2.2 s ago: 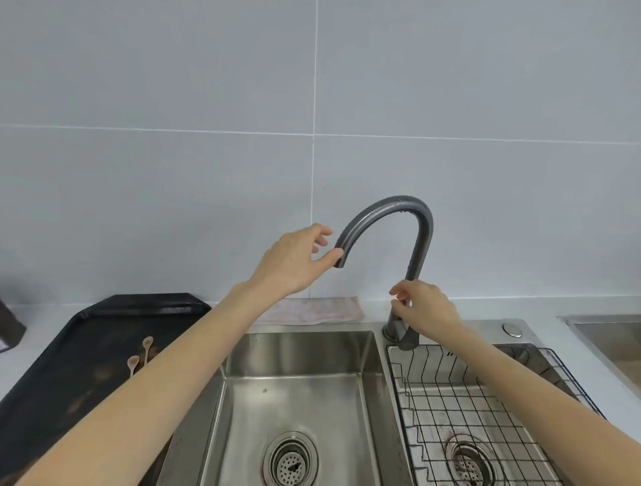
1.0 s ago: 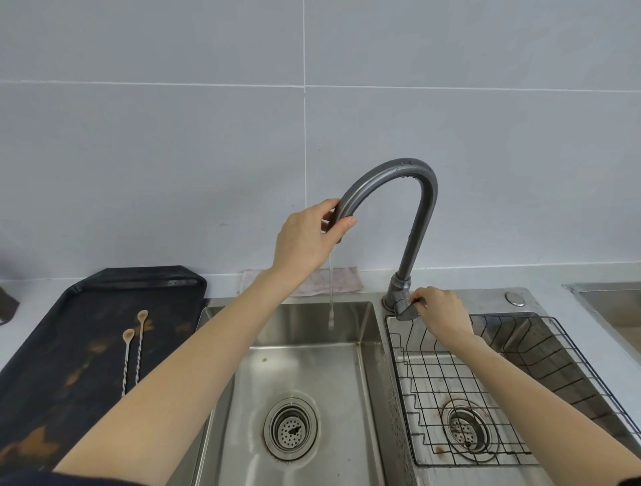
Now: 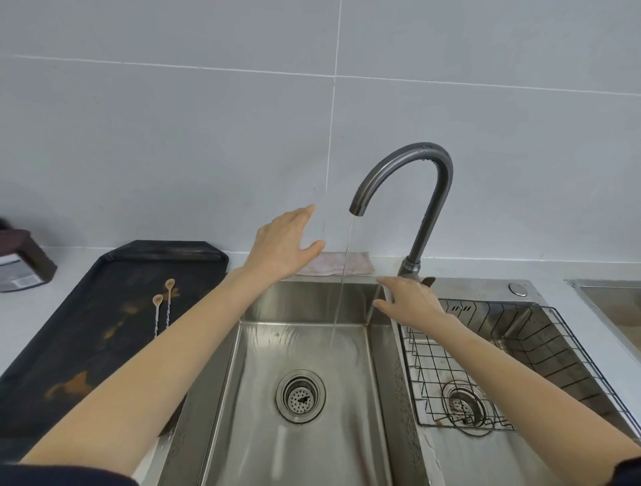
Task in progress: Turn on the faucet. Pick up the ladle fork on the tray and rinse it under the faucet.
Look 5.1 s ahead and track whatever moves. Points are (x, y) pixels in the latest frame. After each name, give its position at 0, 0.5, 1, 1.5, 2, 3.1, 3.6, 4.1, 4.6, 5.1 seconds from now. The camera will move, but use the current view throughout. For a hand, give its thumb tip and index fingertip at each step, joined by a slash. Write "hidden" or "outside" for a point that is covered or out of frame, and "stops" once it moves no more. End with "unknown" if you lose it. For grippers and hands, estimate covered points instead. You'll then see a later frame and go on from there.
twisted metal ladle fork: (168, 316) (168, 316) (168, 316) (168, 316) (162, 330) (290, 329) (337, 323) (339, 315) (343, 309) (347, 310)
left hand: (323, 236)/(312, 199) (226, 303)/(220, 277) (158, 341)/(156, 337) (167, 339)/(162, 345) (172, 340)/(165, 347) (304, 336)/(307, 343) (342, 337)/(347, 345) (336, 335)/(344, 337) (338, 328)/(350, 327) (344, 323)/(349, 293)
right hand: (374, 297)/(377, 277) (293, 322)/(295, 304) (196, 341)/(198, 340) (164, 351)/(178, 351) (172, 351)/(180, 345) (301, 352)/(310, 355) (343, 282)/(335, 284) (344, 264)/(338, 257) (339, 246)/(335, 242) (358, 261)/(344, 258)

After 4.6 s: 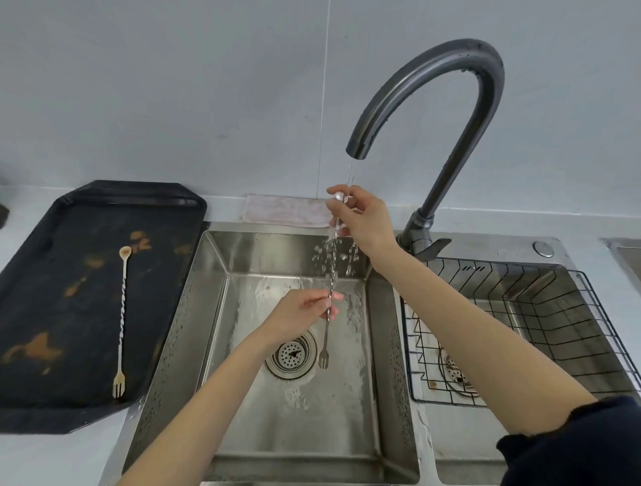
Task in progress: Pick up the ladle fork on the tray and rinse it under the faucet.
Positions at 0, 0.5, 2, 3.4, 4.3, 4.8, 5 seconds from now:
twisted metal ladle fork: (333, 279) (337, 280) (345, 263) (318, 191) (286, 215) (287, 289) (289, 315)
left hand: (327, 297)/(342, 294) (332, 296)/(340, 259) (348, 194)/(358, 184) (301, 157)/(318, 157) (240, 228)/(244, 229) (252, 279)/(253, 279) (257, 309)/(259, 309)
right hand: (332, 199)/(327, 192) (356, 217)/(339, 212) (345, 305)/(341, 308) (339, 228)/(337, 228) (347, 192)/(341, 186) (348, 297)/(339, 296) (349, 319)/(338, 320)

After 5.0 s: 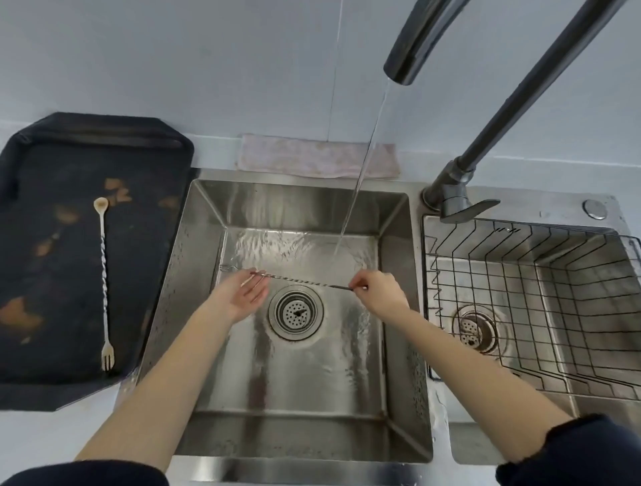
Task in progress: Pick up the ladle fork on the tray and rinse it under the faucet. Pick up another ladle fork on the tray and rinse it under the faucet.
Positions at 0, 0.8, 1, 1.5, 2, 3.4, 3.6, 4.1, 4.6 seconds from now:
twisted metal ladle fork: (295, 281) (299, 312) (298, 318) stops
twisted metal ladle fork: (104, 283) (104, 283) (104, 283) (104, 283) (106, 285) (122, 251) (160, 252) (291, 268) (347, 256)
left hand: (259, 272)/(261, 272) (259, 303)/(271, 308) (263, 304)/(268, 308) (224, 278)/(227, 263) (91, 275)/(91, 271) (110, 247)/(115, 250) (150, 246)/(159, 242) (300, 236)/(305, 235) (372, 180)/(376, 186)
right hand: (362, 284)/(349, 284) (351, 304)/(345, 308) (345, 306)/(340, 300) (276, 304)/(277, 283) (123, 305)/(126, 302) (101, 291)/(116, 282) (145, 296)/(152, 293) (289, 320)/(285, 310) (340, 304)/(334, 298)

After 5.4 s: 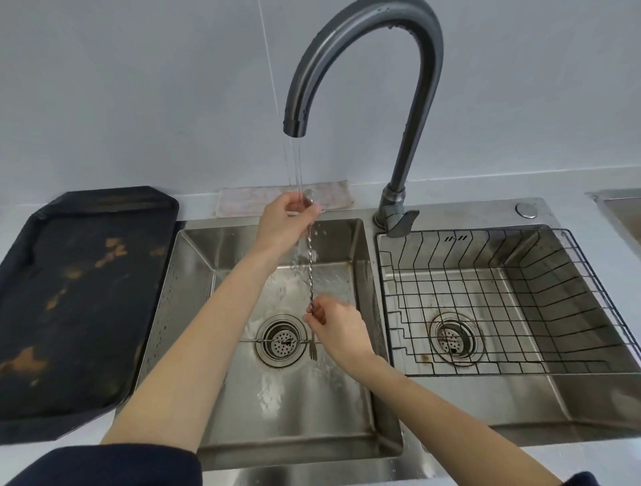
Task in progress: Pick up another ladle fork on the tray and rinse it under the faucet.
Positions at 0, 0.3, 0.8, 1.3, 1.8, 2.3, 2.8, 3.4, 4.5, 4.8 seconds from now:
twisted metal ladle fork: (311, 275) (308, 272) (304, 274) (269, 238) (261, 239) (281, 236) (279, 248) (277, 315) (287, 347) (281, 351)
left hand: (317, 203)/(316, 199) (300, 194)/(311, 196) (293, 231)/(302, 231) (246, 252)/(253, 244) (244, 258)/(250, 258) (280, 257)/(286, 257) (252, 264)/(258, 263) (245, 319)/(252, 318) (256, 344)/(261, 346) (260, 307)/(265, 307)
right hand: (306, 309)/(310, 310) (308, 307)/(315, 307) (309, 286)/(303, 275) (300, 220)/(289, 216) (283, 200)/(281, 202) (289, 176)/(279, 175) (323, 212)/(318, 212) (330, 295)/(316, 297) (334, 319)/(327, 318) (329, 303)/(320, 293)

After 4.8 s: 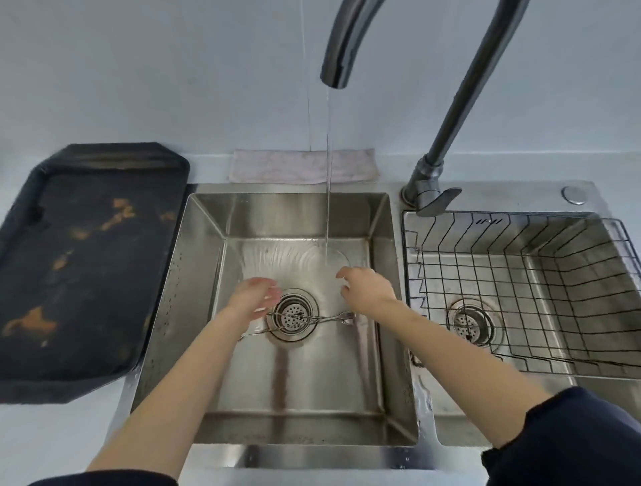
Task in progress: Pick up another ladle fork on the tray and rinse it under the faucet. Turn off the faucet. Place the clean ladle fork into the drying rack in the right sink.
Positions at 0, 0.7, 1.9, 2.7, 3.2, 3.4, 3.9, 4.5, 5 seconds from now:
dark gray faucet lever handle: (439, 203) (425, 197) (437, 197) stops
twisted metal ladle fork: (296, 324) (296, 324) (296, 324) (296, 324) (296, 324) (296, 324) (291, 327) (287, 314) (326, 301)
left hand: (274, 282)/(279, 282) (387, 58)/outside (370, 19)/outside (274, 239)/(254, 197) (265, 308)/(265, 297) (262, 324)/(265, 316) (259, 323)/(264, 321) (254, 308)/(259, 305) (288, 296)/(292, 293)
right hand: (347, 283)/(336, 270) (435, 200)/(426, 187) (456, 175)/(443, 171) (339, 257)/(329, 239) (320, 299)/(313, 291) (321, 311)/(316, 307) (323, 320)/(316, 312) (325, 306)/(318, 298) (374, 289)/(367, 282)

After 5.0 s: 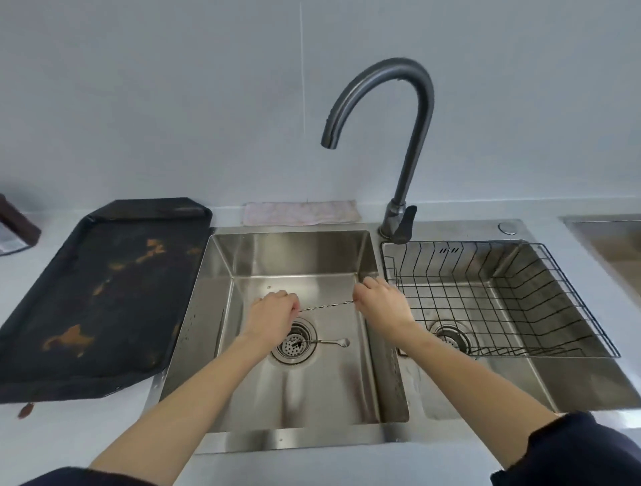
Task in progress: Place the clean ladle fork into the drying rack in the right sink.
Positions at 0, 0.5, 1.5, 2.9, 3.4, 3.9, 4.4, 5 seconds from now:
twisted metal ladle fork: (299, 341) (299, 341) (299, 341) (299, 341) (299, 341) (299, 341) (293, 340) (290, 312)
twisted metal ladle fork: (324, 307) (423, 301) (458, 301) (464, 305) stops
left hand: (294, 300)/(297, 301) (399, 294)/(397, 292) (437, 291)/(435, 293) (364, 293)/(362, 286) (289, 314)/(288, 304) (277, 337)/(280, 329) (281, 334)/(285, 333) (278, 304)/(283, 304)
right hand: (361, 293)/(356, 290) (465, 293)/(459, 290) (494, 296)/(487, 296) (417, 286)/(408, 281) (341, 305)/(335, 297) (325, 335)/(317, 331) (322, 338)/(314, 333) (312, 311)/(310, 309)

